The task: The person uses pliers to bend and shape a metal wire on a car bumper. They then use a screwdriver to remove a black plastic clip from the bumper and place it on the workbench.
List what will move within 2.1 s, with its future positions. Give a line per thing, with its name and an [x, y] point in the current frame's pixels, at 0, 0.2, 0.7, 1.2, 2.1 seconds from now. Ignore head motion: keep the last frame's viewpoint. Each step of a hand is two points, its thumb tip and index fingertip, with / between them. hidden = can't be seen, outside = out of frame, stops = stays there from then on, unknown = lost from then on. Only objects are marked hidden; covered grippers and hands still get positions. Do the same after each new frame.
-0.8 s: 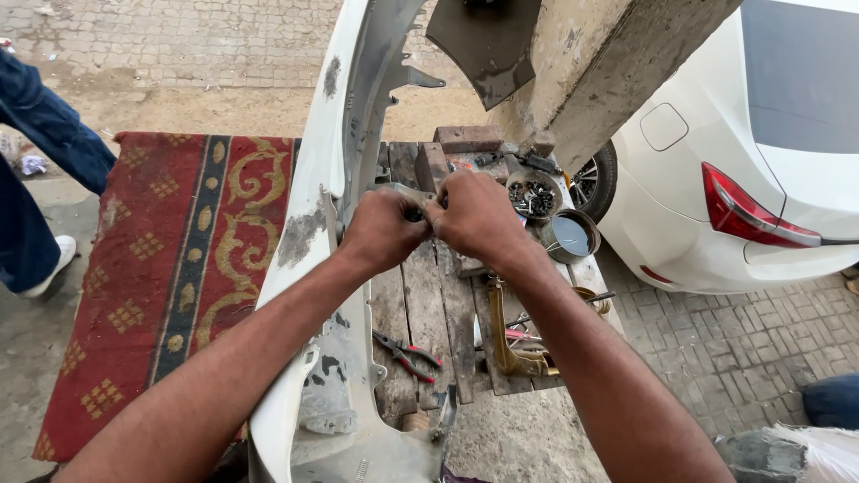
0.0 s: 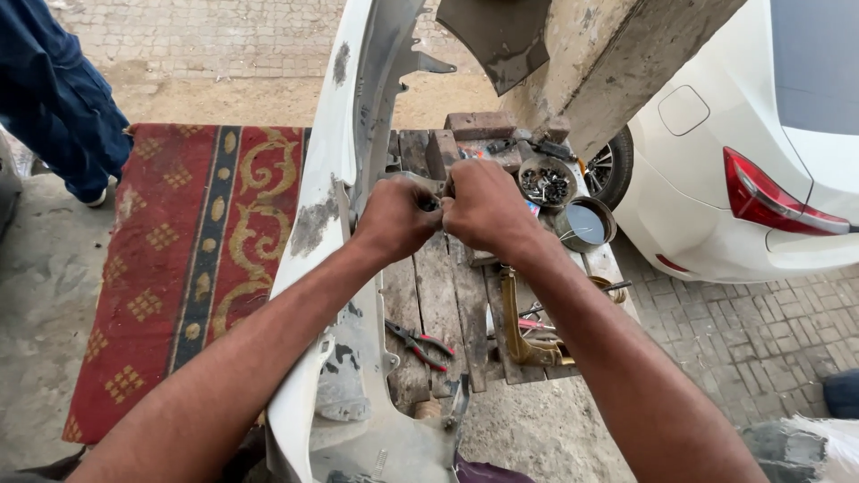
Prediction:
black plastic clip: [431, 204] [426, 199] [434, 201] [438, 203] [450, 219]
left hand: [451, 209]/[434, 233] [446, 200]/[432, 224] [450, 207]/[442, 226] [457, 212]/[446, 230] [443, 213]/[435, 208]
right hand: [448, 197]/[470, 216] [443, 197]/[465, 216] [449, 207]/[457, 223] [449, 206]/[446, 208] [546, 236]/[548, 244]

